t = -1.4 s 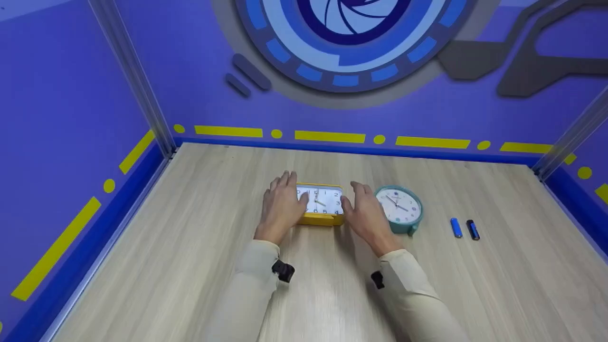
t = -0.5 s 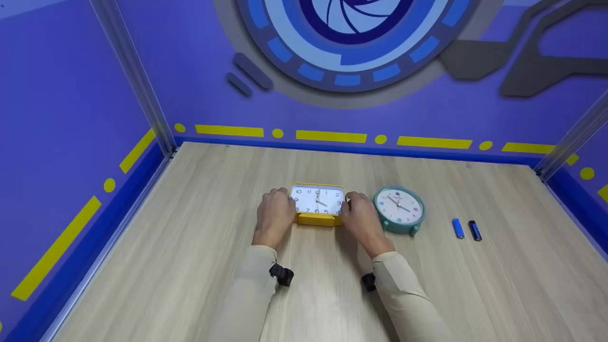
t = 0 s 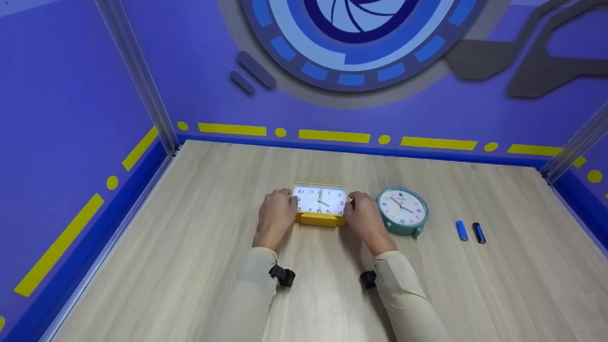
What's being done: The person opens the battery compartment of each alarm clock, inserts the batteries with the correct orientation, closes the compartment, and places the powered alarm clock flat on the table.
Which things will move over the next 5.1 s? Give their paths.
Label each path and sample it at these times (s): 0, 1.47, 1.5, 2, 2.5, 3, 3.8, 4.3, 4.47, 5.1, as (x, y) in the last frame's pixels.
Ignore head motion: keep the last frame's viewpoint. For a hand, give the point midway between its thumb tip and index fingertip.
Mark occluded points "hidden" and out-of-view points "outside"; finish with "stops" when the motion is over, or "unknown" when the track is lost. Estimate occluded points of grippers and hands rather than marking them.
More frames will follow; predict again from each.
yellow rectangular alarm clock: (320, 203) (320, 206) (320, 207) (319, 213) (320, 218) (321, 225) (321, 238) (323, 246) (323, 248) (330, 257)
left hand: (296, 199) (294, 203) (294, 203) (295, 211) (296, 216) (295, 223) (293, 236) (294, 243) (294, 247) (297, 256)
right hand: (352, 202) (351, 209) (351, 210) (350, 216) (350, 222) (351, 229) (354, 242) (357, 250) (358, 252) (365, 262)

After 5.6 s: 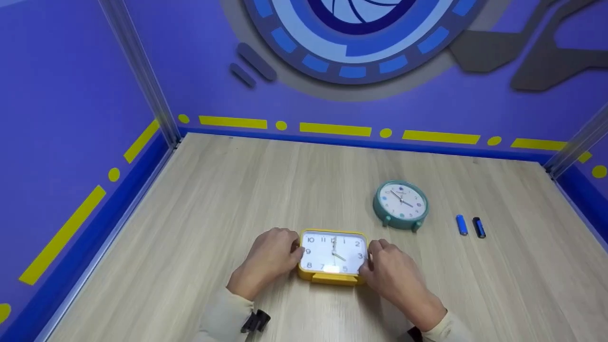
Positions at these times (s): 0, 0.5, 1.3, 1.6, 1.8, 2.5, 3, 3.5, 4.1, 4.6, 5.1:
yellow rectangular alarm clock: (333, 256) (339, 261) (343, 263) (342, 263) (342, 263) (344, 260) (346, 258) (347, 257) (348, 256) (353, 255) (354, 252)
left hand: (301, 254) (306, 257) (311, 256) (311, 253) (311, 250) (313, 241) (316, 252) (318, 247) (320, 243) (329, 242) (338, 234)
right hand: (370, 263) (374, 268) (378, 265) (378, 258) (378, 257) (379, 258) (381, 259) (383, 260) (372, 264) stops

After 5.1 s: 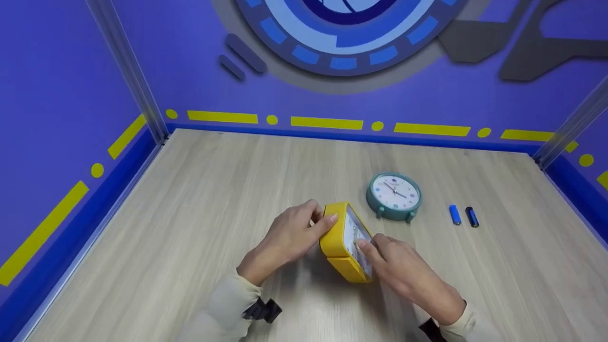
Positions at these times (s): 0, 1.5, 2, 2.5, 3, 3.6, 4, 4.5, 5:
yellow rectangular alarm clock: (348, 242) (353, 242) (357, 243) (357, 243) (362, 243) (369, 243) (370, 244) (374, 246) (376, 248)
left hand: (331, 223) (344, 232) (349, 231) (346, 241) (345, 251) (344, 261) stops
right hand: (365, 250) (369, 241) (371, 234) (370, 230) (385, 228) (398, 239) (397, 241) (406, 242) (413, 244)

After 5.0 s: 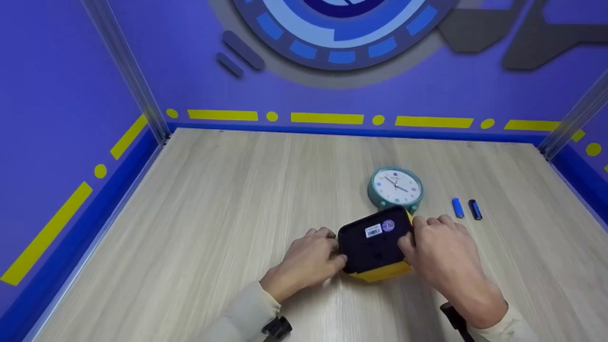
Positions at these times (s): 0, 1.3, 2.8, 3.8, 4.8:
yellow rectangular alarm clock: (377, 243) (359, 247) (354, 249) stops
black battery cover: (376, 250) (360, 252) (355, 255) stops
left hand: (345, 255) (325, 247) stops
right hand: (415, 238) (401, 244) (378, 241) (363, 255) (363, 258)

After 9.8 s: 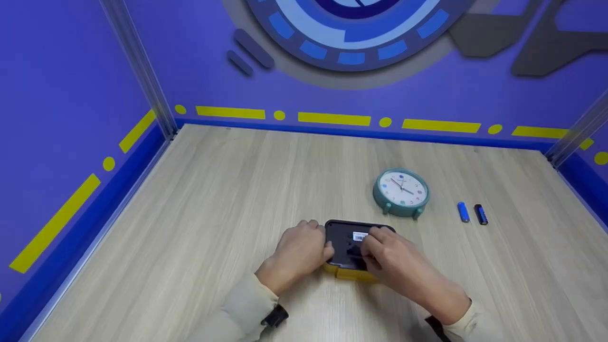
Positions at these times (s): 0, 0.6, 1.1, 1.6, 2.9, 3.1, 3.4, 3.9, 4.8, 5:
black battery cover: (356, 249) (372, 243) (387, 239) hidden (403, 238) stops
right hand: (369, 259) (384, 252) (396, 247) (402, 245) (410, 244) stops

